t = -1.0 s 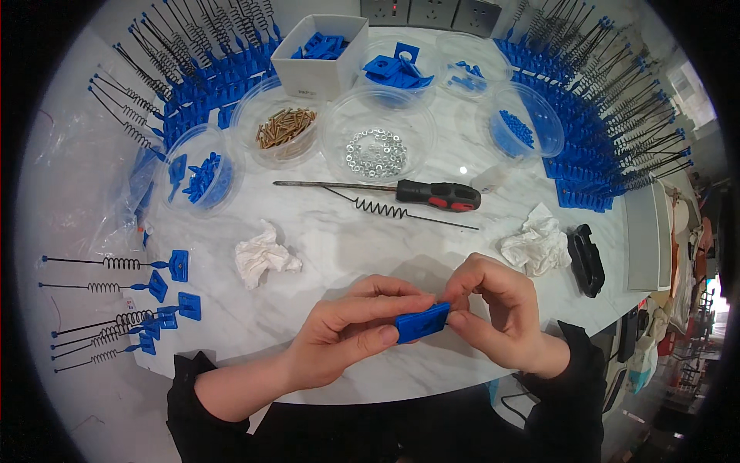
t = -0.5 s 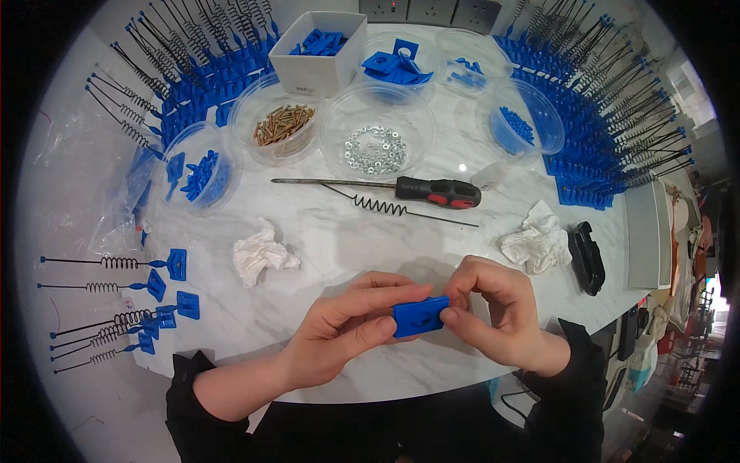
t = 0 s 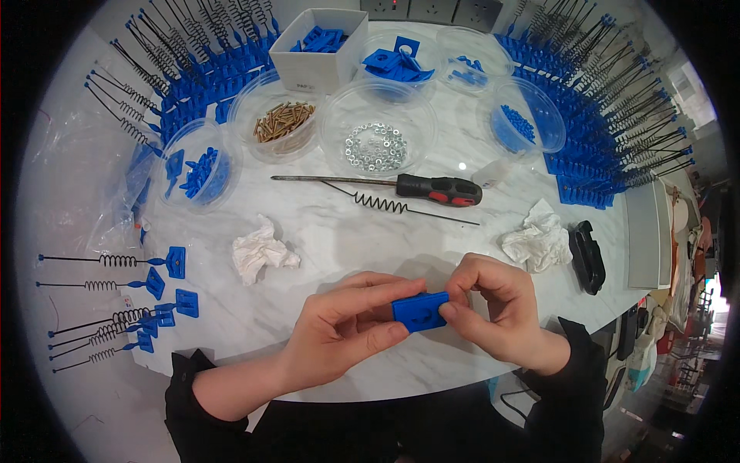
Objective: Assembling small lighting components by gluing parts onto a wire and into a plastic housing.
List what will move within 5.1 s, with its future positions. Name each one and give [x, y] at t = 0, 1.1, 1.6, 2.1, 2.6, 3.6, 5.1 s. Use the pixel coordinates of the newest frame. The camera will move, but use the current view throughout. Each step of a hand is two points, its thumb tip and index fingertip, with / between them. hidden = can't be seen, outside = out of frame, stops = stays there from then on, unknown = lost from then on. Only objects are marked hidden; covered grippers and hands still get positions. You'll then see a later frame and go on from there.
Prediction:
blue square plastic housing: [421, 311] [413, 301] [409, 293] [411, 303] [410, 305] [415, 292] [417, 301]
left hand: [397, 332]/[416, 283] [397, 326]/[411, 277] [396, 321]/[406, 270] [393, 326]/[405, 278] [393, 327]/[406, 282] [385, 294]/[404, 264] [394, 320]/[414, 280]

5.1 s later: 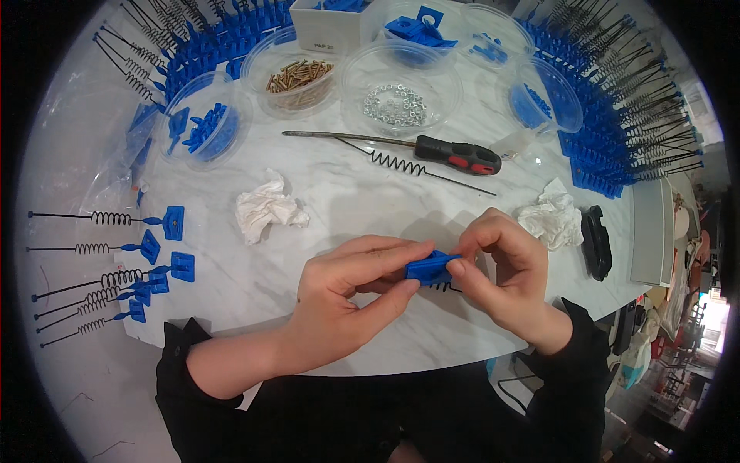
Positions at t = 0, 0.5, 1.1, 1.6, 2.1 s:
blue square plastic housing: [431, 269] [434, 279] [433, 286] [432, 297] [419, 270]
left hand: [406, 287]/[430, 245] [407, 297]/[432, 262] [406, 302]/[431, 268] [405, 309]/[433, 279] [405, 292]/[416, 245]
right hand: [450, 267]/[460, 256] [450, 283]/[463, 267] [447, 291]/[452, 268] [444, 297]/[449, 279] [441, 277]/[442, 251]

